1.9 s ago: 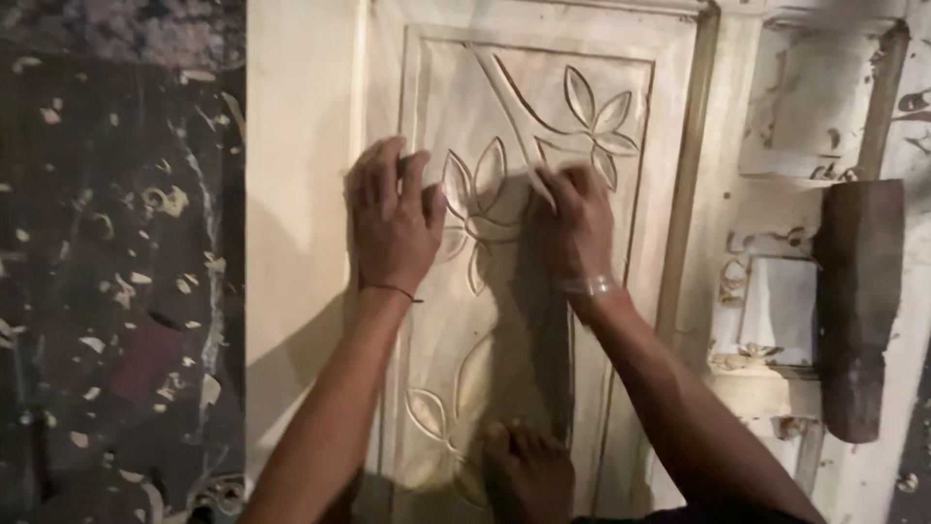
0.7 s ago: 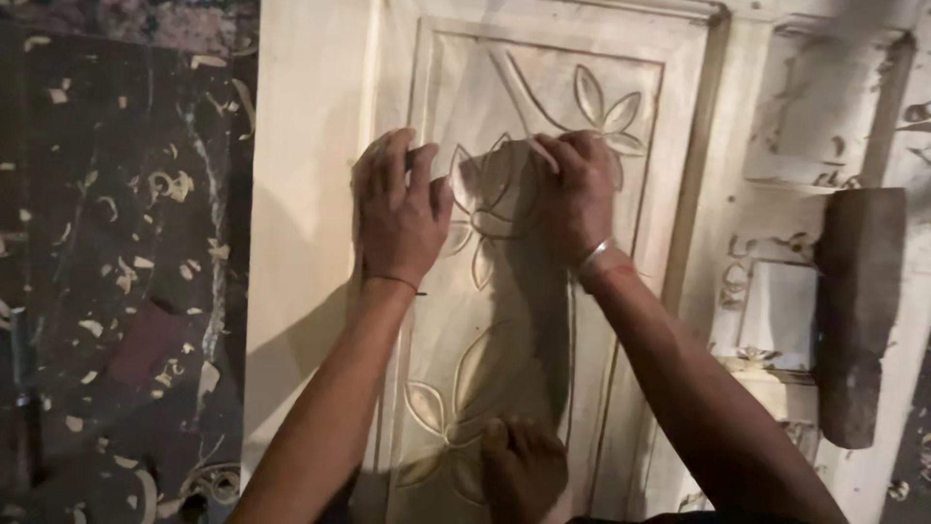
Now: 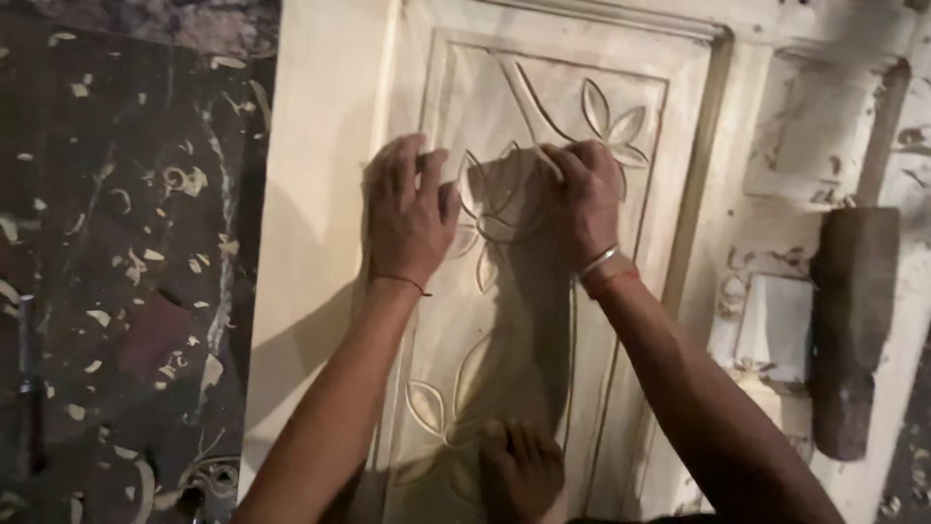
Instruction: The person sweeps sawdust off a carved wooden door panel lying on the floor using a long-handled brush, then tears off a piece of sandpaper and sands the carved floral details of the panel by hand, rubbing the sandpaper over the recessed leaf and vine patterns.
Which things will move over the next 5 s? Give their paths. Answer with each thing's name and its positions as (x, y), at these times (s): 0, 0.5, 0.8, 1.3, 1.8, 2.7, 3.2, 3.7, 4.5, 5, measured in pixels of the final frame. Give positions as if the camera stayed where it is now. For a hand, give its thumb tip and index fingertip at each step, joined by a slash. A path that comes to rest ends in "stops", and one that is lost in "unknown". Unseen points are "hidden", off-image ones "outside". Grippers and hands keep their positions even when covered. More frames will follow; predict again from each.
small folded piece of sandpaper: (548, 163) (569, 223) (569, 209) (582, 262) (590, 232) (573, 191) (571, 171) (583, 217) (571, 158) (577, 172)
right hand: (554, 192)/(553, 169) (563, 207)/(556, 187) (559, 209)/(560, 190) (578, 256)/(574, 239) (576, 228)/(583, 212) (567, 193)/(579, 205) (564, 182)/(577, 189) (566, 193)/(580, 200) (562, 166)/(575, 175) (564, 155)/(580, 163)

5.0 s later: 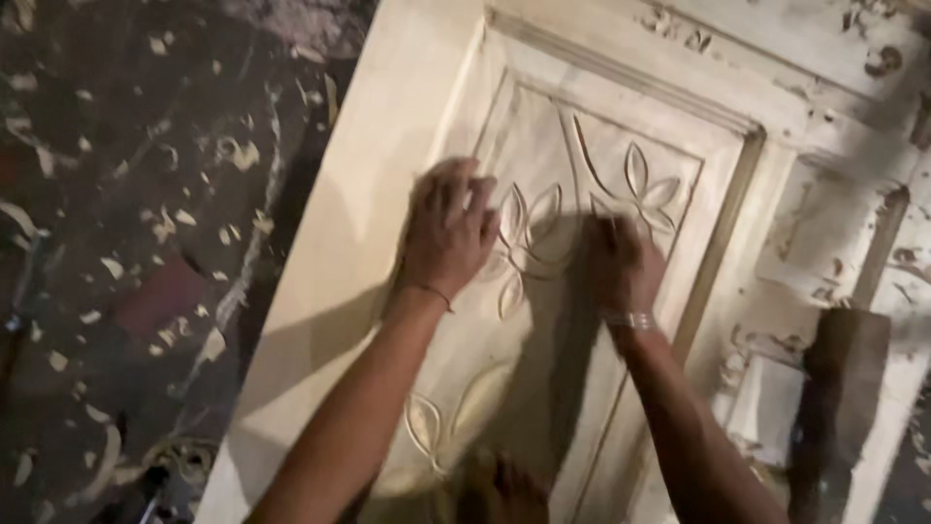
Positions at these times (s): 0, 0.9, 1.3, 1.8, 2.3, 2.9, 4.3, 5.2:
small folded piece of sandpaper: (602, 230) (601, 206) (599, 225) (650, 208) (609, 226) (585, 212) (584, 201) (555, 134)
left hand: (493, 213)/(486, 182) (497, 211)/(488, 181) (491, 213)/(486, 182) (495, 216)/(490, 185) (494, 232)/(488, 196) (493, 241)/(486, 204) (496, 230)/(489, 195) (493, 226)/(485, 190)
right hand: (594, 212)/(607, 222) (593, 212)/(602, 222) (588, 223)/(591, 216) (638, 212)/(636, 189) (618, 240)/(610, 212) (585, 205)/(587, 186) (576, 187)/(576, 168) (567, 169)/(568, 145)

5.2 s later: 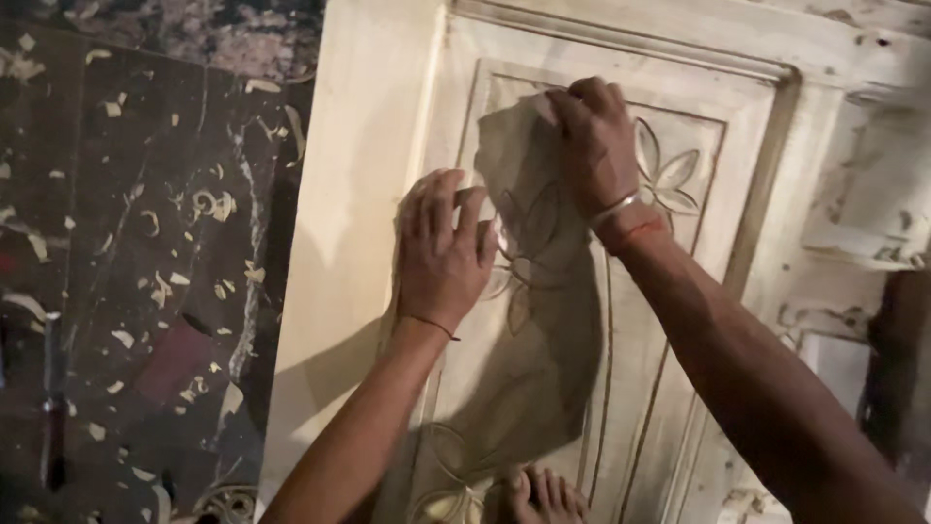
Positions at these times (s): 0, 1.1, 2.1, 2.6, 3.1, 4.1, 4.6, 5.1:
small folded piece of sandpaper: (547, 106) (605, 158) (583, 141) (565, 112) (588, 153) (589, 145) (620, 190) (602, 179)
right hand: (567, 144)/(563, 116) (606, 171)/(624, 175) (575, 133)/(591, 141) (572, 120)/(587, 130) (575, 137)/(589, 140) (592, 159)/(606, 163) (601, 183)/(609, 178) (595, 187)/(595, 162)

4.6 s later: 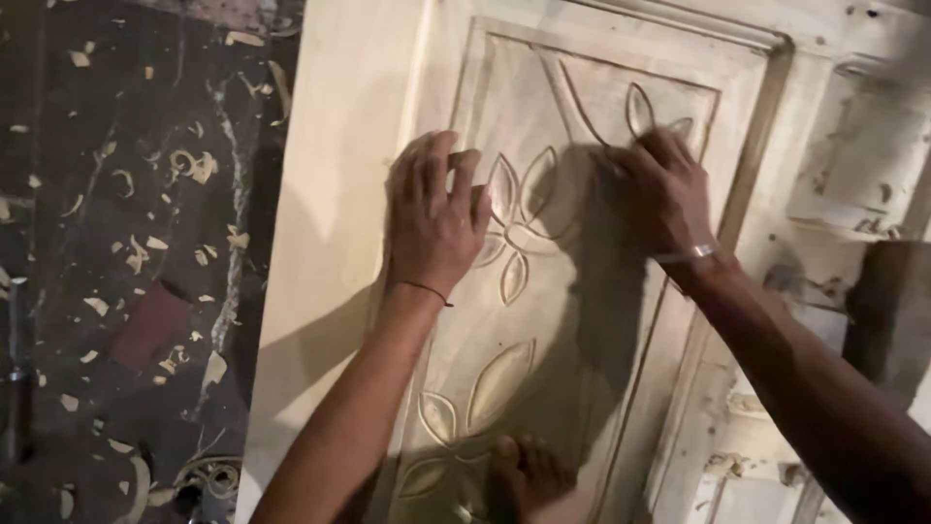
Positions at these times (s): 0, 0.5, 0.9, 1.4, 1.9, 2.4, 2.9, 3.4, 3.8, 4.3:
small folded piece of sandpaper: (611, 163) (594, 151) (567, 129) (551, 88) (582, 158) (593, 154) (609, 149) (651, 195) (671, 185) (740, 126)
left hand: (484, 189)/(471, 151) (485, 190)/(471, 153) (483, 193)/(467, 155) (478, 188)/(465, 152) (475, 187)/(464, 153) (476, 185)/(462, 149) (466, 177)/(455, 141) (444, 142)/(437, 114) (490, 11)/outside (643, 130)/(631, 118)
right hand: (592, 156)/(600, 150) (586, 160)/(586, 134) (562, 133)/(563, 116) (546, 107)/(546, 81) (568, 153)/(572, 125) (607, 176)/(613, 151) (612, 172)/(605, 148) (634, 186)/(637, 180) (651, 182)/(659, 157) (736, 122)/(731, 110)

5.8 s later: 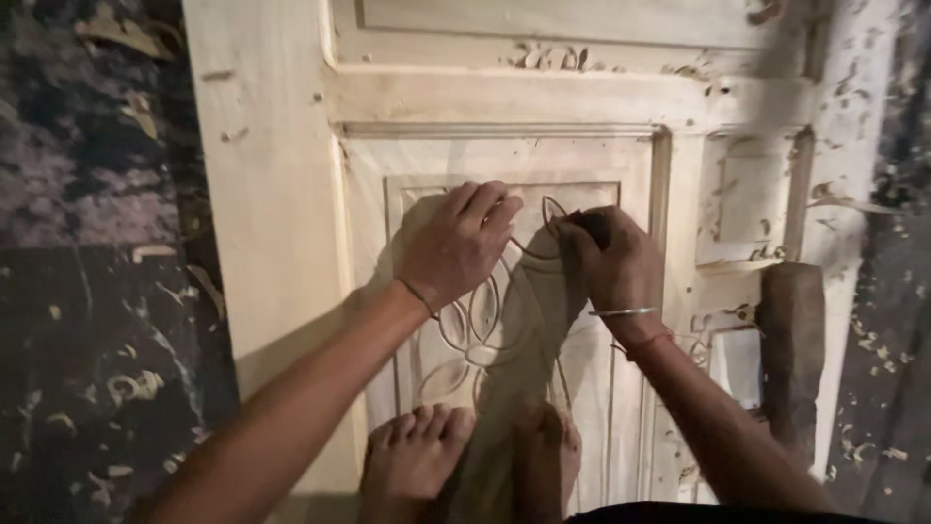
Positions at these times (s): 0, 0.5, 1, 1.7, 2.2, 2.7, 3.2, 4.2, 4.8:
small folded piece of sandpaper: (579, 226) (560, 237) (555, 219) (575, 243) (565, 228) (555, 213) (571, 237) (559, 201) (555, 196)
left hand: (508, 231)/(516, 204) (500, 260)/(510, 226) (501, 255)/(510, 218) (509, 246)/(515, 216) (508, 250)/(514, 218) (504, 246)/(510, 212) (504, 244)/(510, 212) (509, 240)/(514, 203) (502, 242)/(511, 204)
right hand: (571, 225)/(583, 220) (536, 223)/(567, 231) (545, 220)/(572, 233) (548, 225)/(565, 225) (545, 218)/(571, 227) (549, 222)/(574, 227) (545, 230)/(566, 233) (547, 216)/(572, 216) (540, 199)/(563, 201)

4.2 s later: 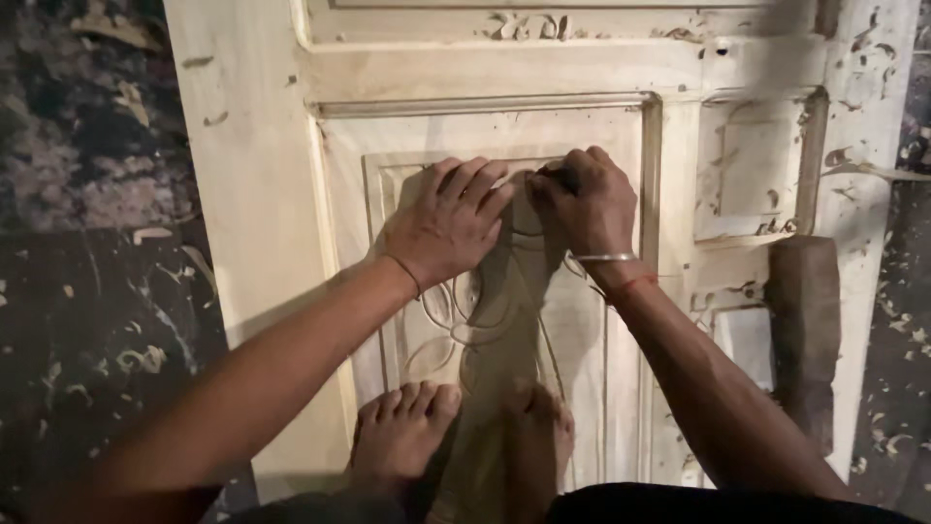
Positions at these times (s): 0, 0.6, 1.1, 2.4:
small folded piece of sandpaper: (554, 178) (551, 173) (540, 230) (543, 232)
right hand: (541, 194)/(568, 193) (535, 177)/(559, 179) (536, 238)/(539, 223) (543, 243)/(541, 214)

